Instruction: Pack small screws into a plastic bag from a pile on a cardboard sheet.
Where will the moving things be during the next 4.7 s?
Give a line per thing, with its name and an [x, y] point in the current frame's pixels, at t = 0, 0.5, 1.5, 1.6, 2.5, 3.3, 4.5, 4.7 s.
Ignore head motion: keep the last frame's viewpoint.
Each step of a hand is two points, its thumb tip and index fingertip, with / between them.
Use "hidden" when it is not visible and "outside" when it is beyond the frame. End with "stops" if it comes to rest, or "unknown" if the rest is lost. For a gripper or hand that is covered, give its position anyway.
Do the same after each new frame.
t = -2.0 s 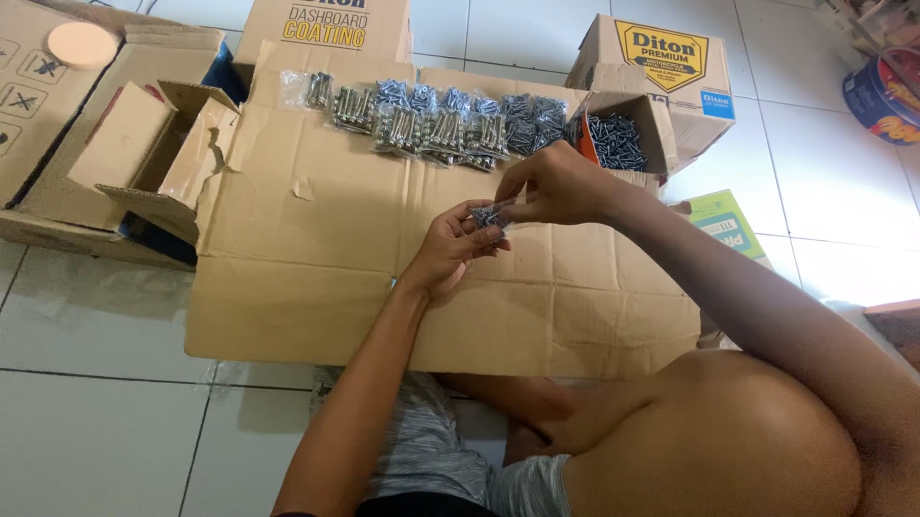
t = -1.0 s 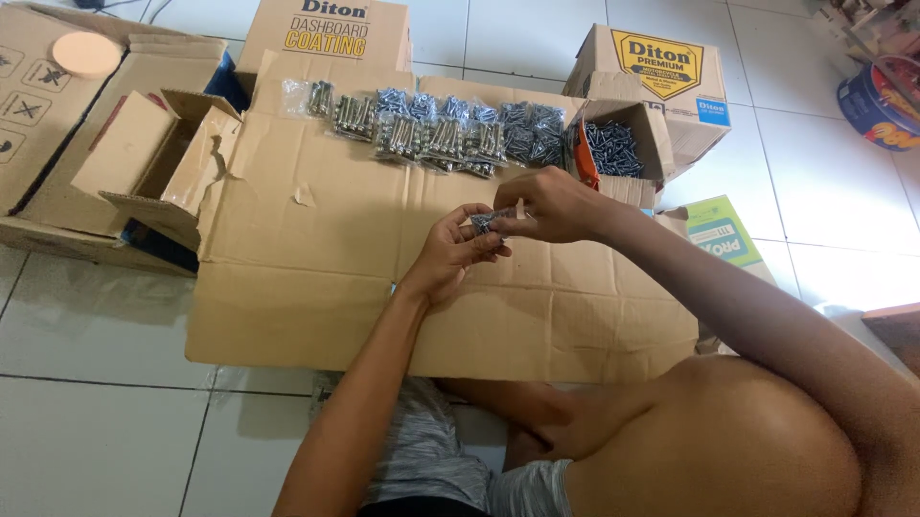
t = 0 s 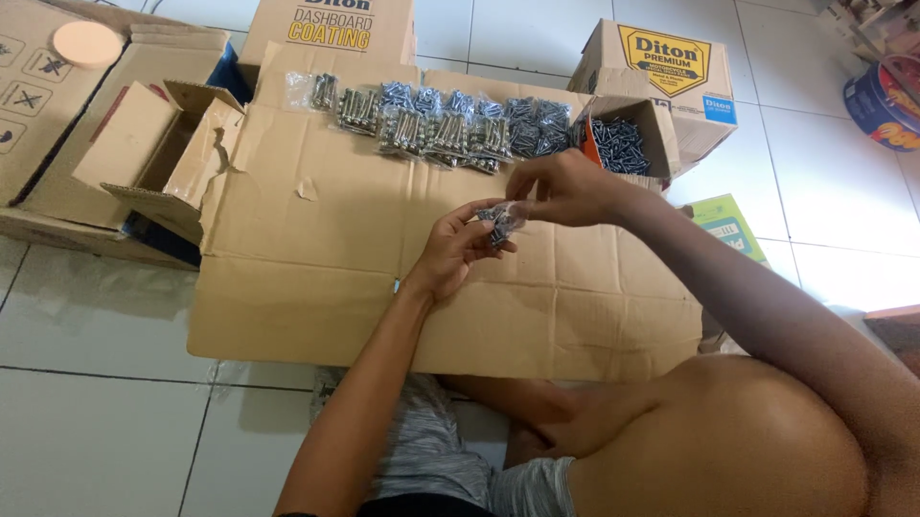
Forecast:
right hand: [513, 215]/[513, 201] [533, 231]/[500, 203] [515, 210]/[498, 219] [512, 216]/[500, 222] [494, 215]/[496, 211] [501, 210]/[493, 207] [492, 198]/[492, 209] [496, 211]/[492, 203]

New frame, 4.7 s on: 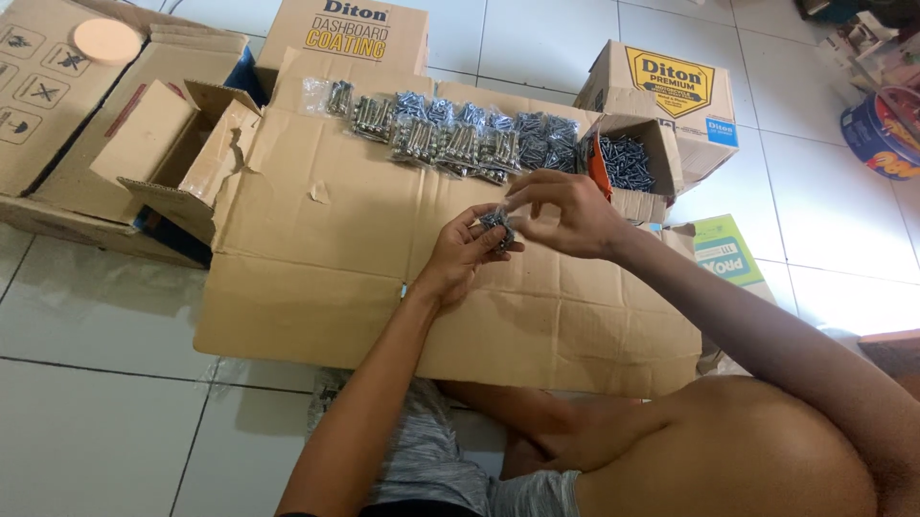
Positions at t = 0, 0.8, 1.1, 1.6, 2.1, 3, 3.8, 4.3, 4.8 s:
small clear plastic bag of screws: [499, 225] [496, 220] [497, 222] [475, 212] [477, 209] [492, 219] [497, 228] [497, 227] [504, 232]
left hand: [502, 229]/[501, 209] [501, 234]/[495, 203] [504, 240]/[494, 205] [467, 210]/[476, 195] [466, 209]/[476, 194] [500, 236]/[496, 205] [500, 230]/[503, 213] [505, 233]/[508, 215] [509, 239]/[514, 220]
right hand: [508, 220]/[505, 213] [518, 204]/[527, 201] [520, 229]/[519, 225] [563, 143]/[565, 146] [639, 173]/[627, 157] [624, 156]/[618, 155] [517, 220]/[509, 213] [508, 225]/[503, 206] [512, 224]/[509, 214]

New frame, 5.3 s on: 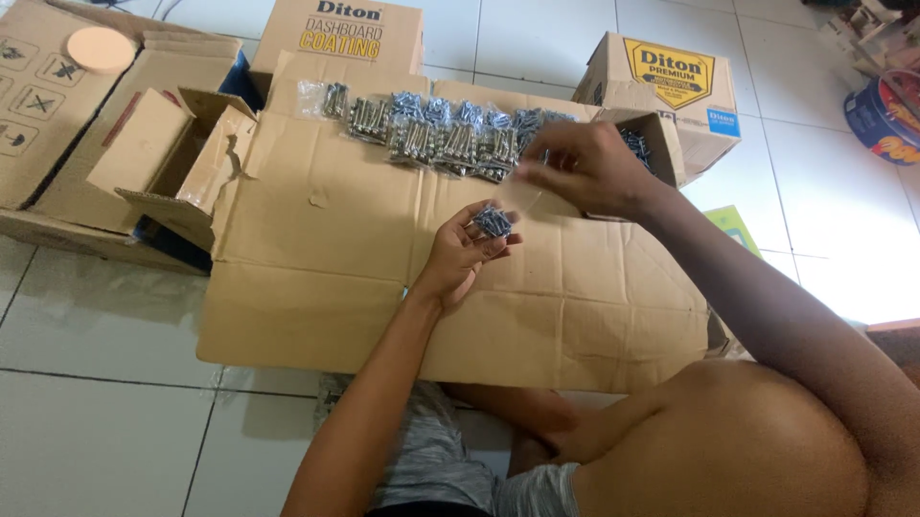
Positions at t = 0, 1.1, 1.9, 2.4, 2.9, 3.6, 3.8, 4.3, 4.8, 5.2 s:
left hand: [504, 243]/[497, 202] [508, 232]/[501, 200] [504, 229]/[499, 201] [512, 246]/[497, 201] [512, 247]/[501, 206] [487, 224]/[480, 191] [487, 223]/[480, 191] [502, 240]/[490, 199] [507, 245]/[494, 204] [498, 227]/[494, 200]
right hand: [512, 167]/[516, 162] [502, 219]/[503, 212] [498, 218]/[495, 213] [500, 204]/[492, 211] [500, 213]/[491, 212] [625, 125]/[616, 122] [640, 181]/[628, 160] [622, 162]/[629, 161] [618, 148]/[608, 145] [554, 169]/[550, 164]

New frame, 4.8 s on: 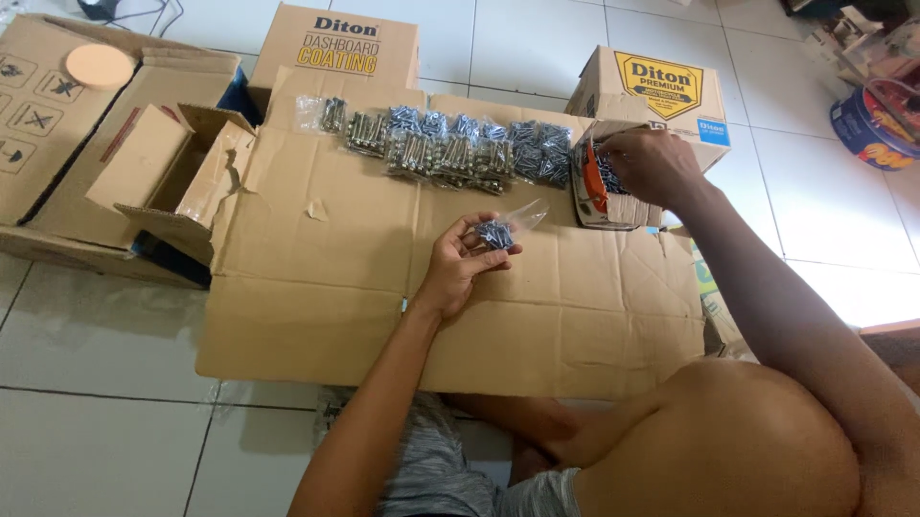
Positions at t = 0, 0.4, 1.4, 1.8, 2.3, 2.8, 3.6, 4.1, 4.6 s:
left hand: [506, 255]/[491, 215] [496, 238]/[492, 211] [497, 240]/[494, 211] [498, 244]/[494, 212] [506, 259]/[499, 215] [506, 259]/[496, 218] [502, 248]/[494, 216] stops
right hand: [612, 159]/[602, 156] [551, 181]/[547, 176] [535, 228]/[500, 229] [527, 240]/[500, 233] [530, 247]/[514, 246] [532, 249]/[510, 248] [522, 236]/[526, 233] [526, 239]/[504, 233] [522, 242]/[507, 236]

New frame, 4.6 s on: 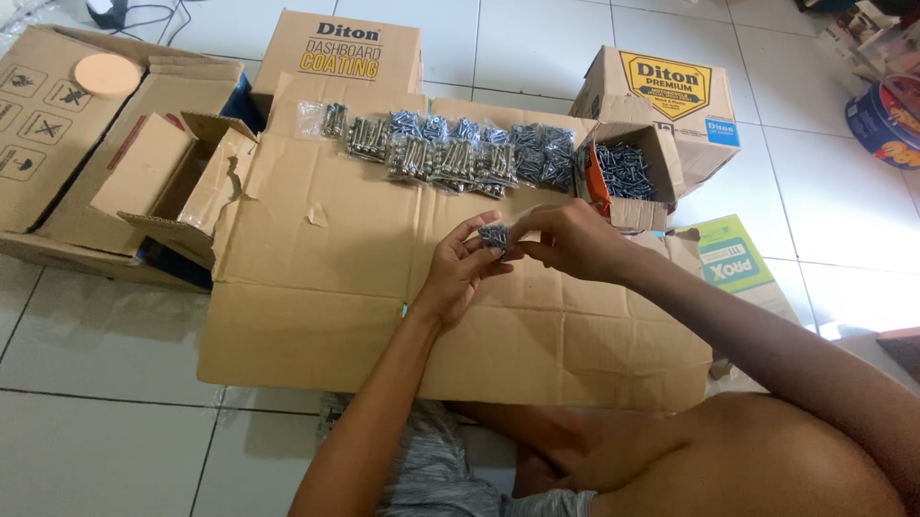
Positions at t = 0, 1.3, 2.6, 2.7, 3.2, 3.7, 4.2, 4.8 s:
right hand: [521, 248]/[506, 243] [527, 243]/[521, 243] [641, 170]/[650, 168] [634, 160]/[643, 160] [614, 176]/[621, 173] [549, 212]/[544, 206] [544, 203]/[545, 206] [546, 213]/[540, 213]

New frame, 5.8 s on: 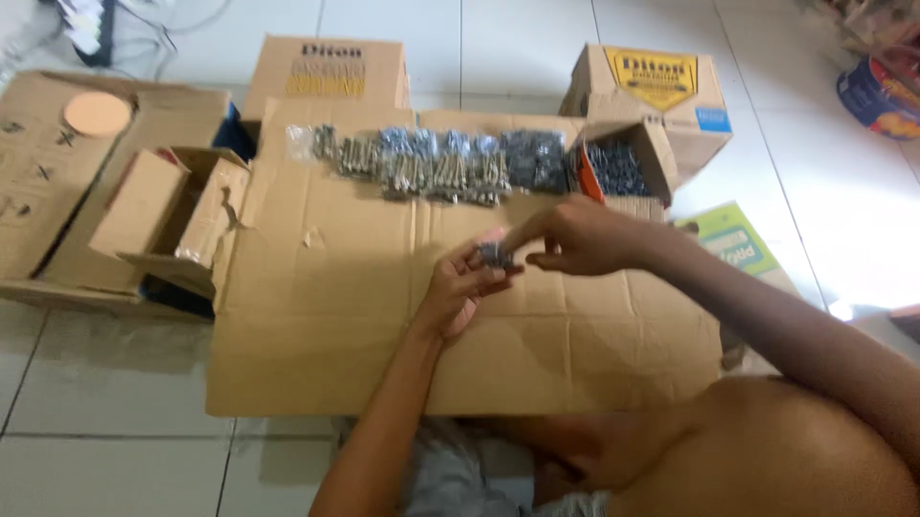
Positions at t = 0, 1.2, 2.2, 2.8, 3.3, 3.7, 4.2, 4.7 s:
small clear plastic bag of screws: [494, 253] [497, 255] [523, 229] [467, 221] [484, 223] [520, 238] [520, 239] [539, 238]
left hand: [502, 274]/[500, 236] [482, 262]/[494, 229] unknown
right hand: [527, 261]/[496, 257] [515, 261]/[514, 266] [525, 218]/[538, 217] [462, 199]/[479, 200] [489, 211]/[494, 212] [515, 221]/[523, 222] [522, 231]/[529, 230] [558, 213]/[556, 222]

